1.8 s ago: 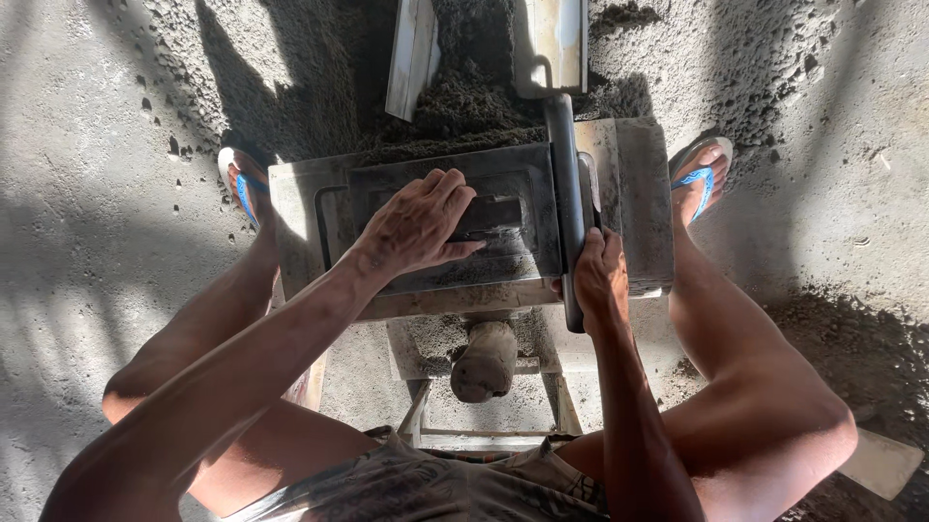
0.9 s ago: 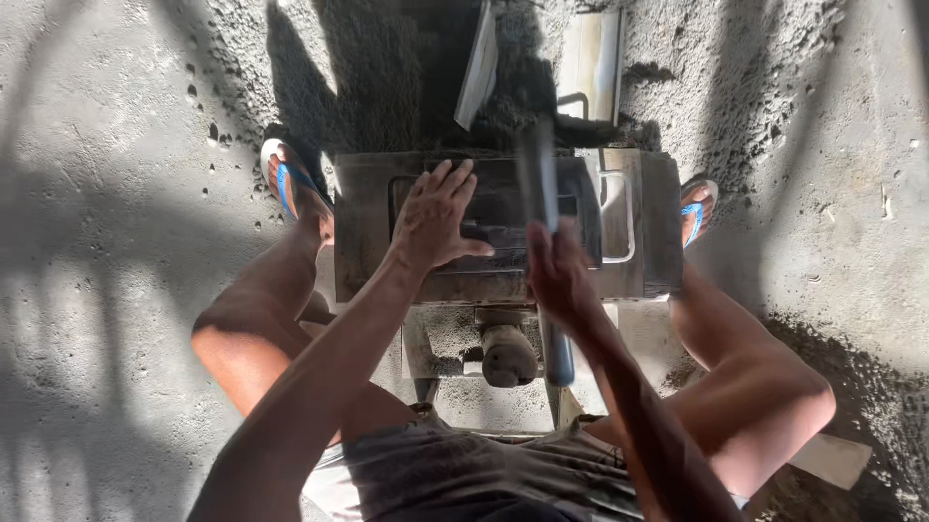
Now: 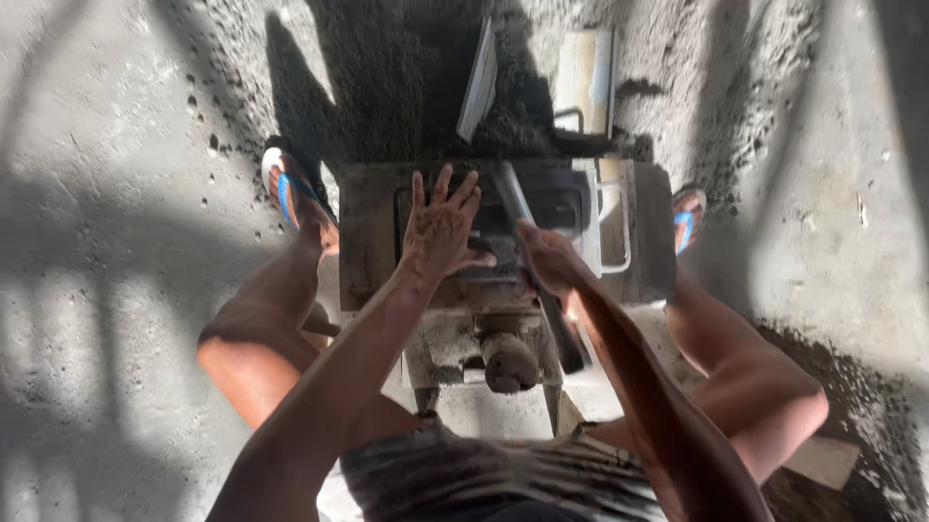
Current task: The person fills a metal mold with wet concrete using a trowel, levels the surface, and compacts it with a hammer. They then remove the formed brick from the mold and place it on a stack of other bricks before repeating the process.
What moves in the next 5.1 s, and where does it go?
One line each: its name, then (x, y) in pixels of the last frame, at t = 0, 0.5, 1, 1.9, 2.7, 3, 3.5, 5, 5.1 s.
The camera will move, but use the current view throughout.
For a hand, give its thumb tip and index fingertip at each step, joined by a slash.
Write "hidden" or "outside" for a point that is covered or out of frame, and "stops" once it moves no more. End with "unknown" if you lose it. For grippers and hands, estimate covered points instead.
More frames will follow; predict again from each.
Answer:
gray metal pipe: (537, 265) (542, 253) (541, 258) (541, 264) (655, 238) (646, 234) (656, 237) stops
metal brick mold with handles: (508, 228) (508, 228) (508, 228) (508, 228) (509, 226) (506, 223) (508, 288) (517, 357) (513, 352)
metal press plate with raised center: (505, 228) (505, 228) (505, 228) (505, 228) (515, 220) (508, 220) (511, 272) (527, 391) (524, 380)
left hand: (499, 264)/(478, 192) (497, 261)/(477, 188) (496, 258)/(479, 187) (491, 264)/(480, 188) (401, 178)/(409, 194) (392, 186)/(402, 203) (401, 237)/(402, 259) (439, 330)/(439, 334) (433, 339)/(431, 344)
right hand: (524, 225)/(519, 256) (532, 231)/(532, 262) (533, 230)/(528, 267) (530, 240)/(527, 277) (664, 243)/(666, 255) (656, 254)/(672, 261) (609, 221)/(606, 220) (597, 344)/(593, 346) (609, 342)/(602, 337)

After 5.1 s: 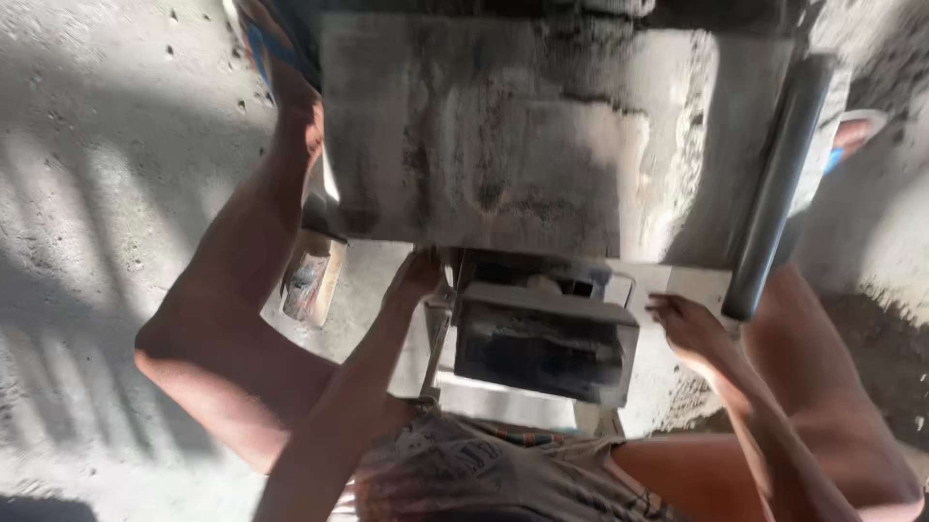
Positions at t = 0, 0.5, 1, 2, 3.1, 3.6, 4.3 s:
metal brick mold with handles: (537, 294) (509, 301) (509, 301) (509, 301) (509, 301) (509, 301) hidden
metal press plate with raised center: (541, 352) (541, 352) (541, 352) (446, 157) (369, 125) (369, 125) hidden
fresh concrete brick: (546, 331) (546, 331) (546, 331) (546, 331) (541, 333) (532, 254) hidden
left hand: (443, 267)/(441, 270) outside (451, 196)/(491, 193) (463, 220)/(418, 179) (435, 269)/(476, 285) (369, 169)/(443, 194) unknown
right hand: (661, 308)/(653, 297) (361, 275)/(334, 258) (564, 172)/(551, 126) (500, 215)/(480, 131) (658, 312)/(638, 308) (676, 189)/(615, 203) unknown

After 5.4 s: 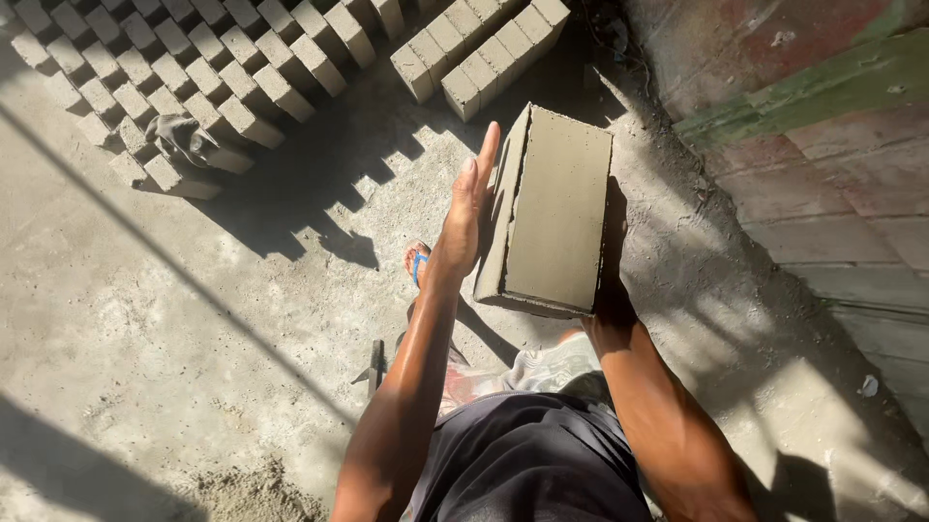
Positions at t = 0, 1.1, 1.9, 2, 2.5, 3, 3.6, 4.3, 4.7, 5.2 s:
flat black base plate: (531, 302) (420, 107) (437, 141) (437, 144) (434, 148) (391, 96) (569, 206) outside outside outside
fresh concrete brick: (552, 210) (445, 79) (454, 130) (454, 133) (451, 136) (460, 106) (460, 106) hidden hidden hidden
left hand: (485, 178)/(507, 138) (431, 79)/(439, 78) (449, 91)/(455, 97) (450, 91)/(456, 97) (432, 101)/(439, 105) (392, 76)/(404, 85) (526, 128)/(540, 131) outside outside outside
right hand: (672, 226)/(653, 185) (458, 110)/(463, 107) (473, 164)/(472, 159) (474, 175)/(476, 169) (451, 179)/(454, 191) (427, 105)/(431, 115) (558, 248)/(576, 278) outside outside outside

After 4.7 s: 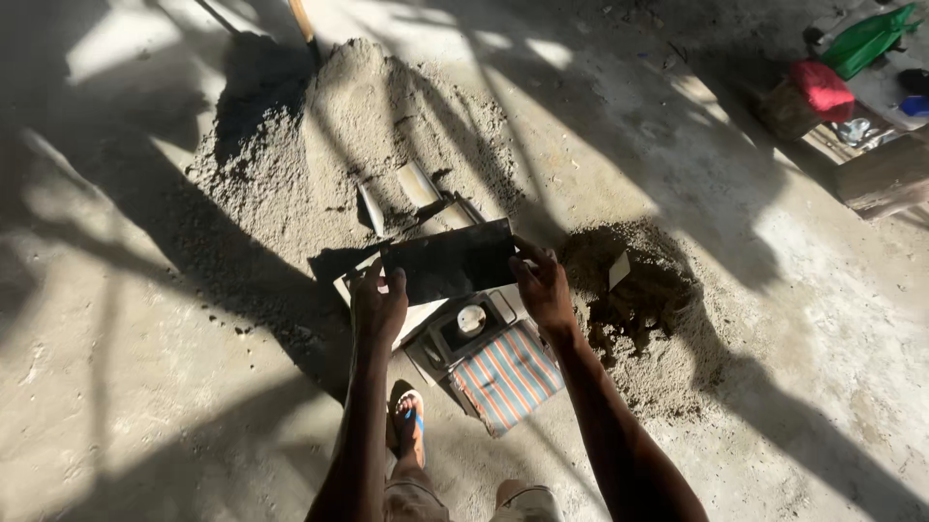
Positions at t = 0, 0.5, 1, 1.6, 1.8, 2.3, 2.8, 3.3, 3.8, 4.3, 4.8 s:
metal brick mold with handles: (472, 323) (472, 323) (472, 323) (472, 323) (472, 323) (472, 323) (472, 323) (464, 325) (471, 335) (436, 260) (425, 247)
flat black base plate: (449, 262) (495, 99) (474, 196) (438, 248) (418, 227) (423, 257) stops
left hand: (404, 279)/(386, 267) (460, 114)/(434, 117) (462, 196)/(440, 209) (435, 250)/(410, 255) (416, 234)/(389, 236) (421, 261)/(395, 266) (418, 273)/(404, 281) (437, 333)/(438, 342) (422, 351)/(422, 359) (380, 280)/(388, 286) (368, 267)/(373, 272)
right hand: (513, 264)/(517, 243) (550, 96)/(553, 84) (511, 178)/(505, 175) (458, 241)/(458, 229) (439, 221)/(438, 211) (443, 242)/(443, 231) (460, 238)/(459, 235) (494, 301)/(491, 297) (503, 303)/(505, 306) (472, 222)/(476, 235) (461, 211)/(463, 222)

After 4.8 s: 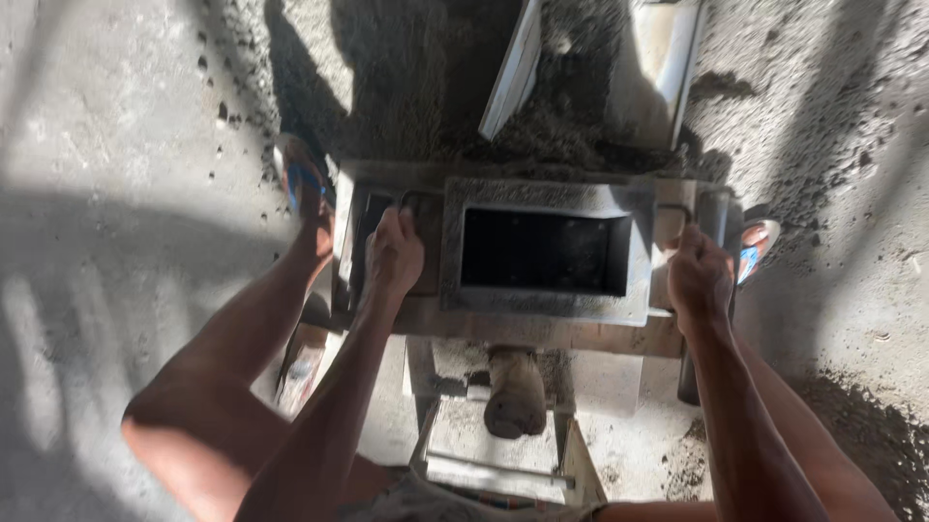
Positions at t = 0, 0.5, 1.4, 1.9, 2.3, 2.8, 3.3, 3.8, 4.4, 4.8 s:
narrow metal trowel: (514, 68) (525, 51) outside (500, 40) (500, 32) (490, 97) (531, 120) (523, 137) (431, 129) (434, 167)
wide metal trowel with loop handle: (656, 75) (662, 60) outside (650, 33) (633, 86) (700, 94) (580, 205) (591, 245) (542, 121) (508, 155)
left hand: (397, 217)/(408, 225) (518, 54)/(504, 60) outside (503, 53)/(498, 53) (506, 59)/(504, 80) (497, 141)/(487, 113) (514, 143)/(506, 148) (494, 175)/(489, 164) (431, 156)/(410, 137) (434, 204)/(414, 179)
right hand: (694, 238)/(673, 260) (663, 68)/(694, 60) outside (643, 51)/(624, 83) (657, 139)/(656, 162) (674, 145)/(660, 112) (649, 227)/(622, 220) (652, 252)/(625, 246) (552, 143)/(552, 147) (536, 169)/(524, 156)

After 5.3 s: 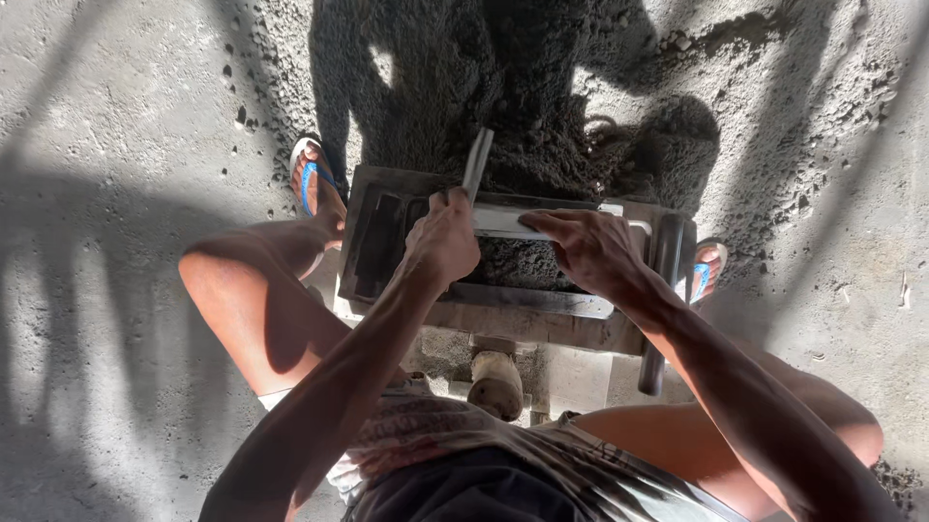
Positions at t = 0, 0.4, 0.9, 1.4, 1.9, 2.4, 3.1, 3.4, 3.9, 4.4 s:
narrow metal trowel: (472, 181) (494, 227) (550, 240) (477, 213) (543, 233) (383, 224) (520, 104) stops
wide metal trowel with loop handle: (523, 223) (575, 237) (547, 278) (593, 220) (564, 310) (685, 296) (623, 119) (623, 119) (623, 119) hidden
left hand: (467, 235)/(454, 203) (499, 283)/(483, 249) (524, 244)/(552, 227) (482, 267)/(473, 228) (513, 244)/(539, 224) (394, 245)/(385, 227) (428, 181)/(421, 177) (416, 225)/(408, 219) (233, 240)/(231, 226) (316, 364)/(287, 345)
right hand: (559, 246)/(526, 231) (594, 290)/(589, 247) (587, 285)/(577, 280) (617, 263)/(594, 232) (590, 314)/(570, 307) (658, 313)/(665, 318) (658, 224)/(662, 216) (653, 257)/(651, 247) (247, 221)/(250, 211) (247, 349)/(253, 336)

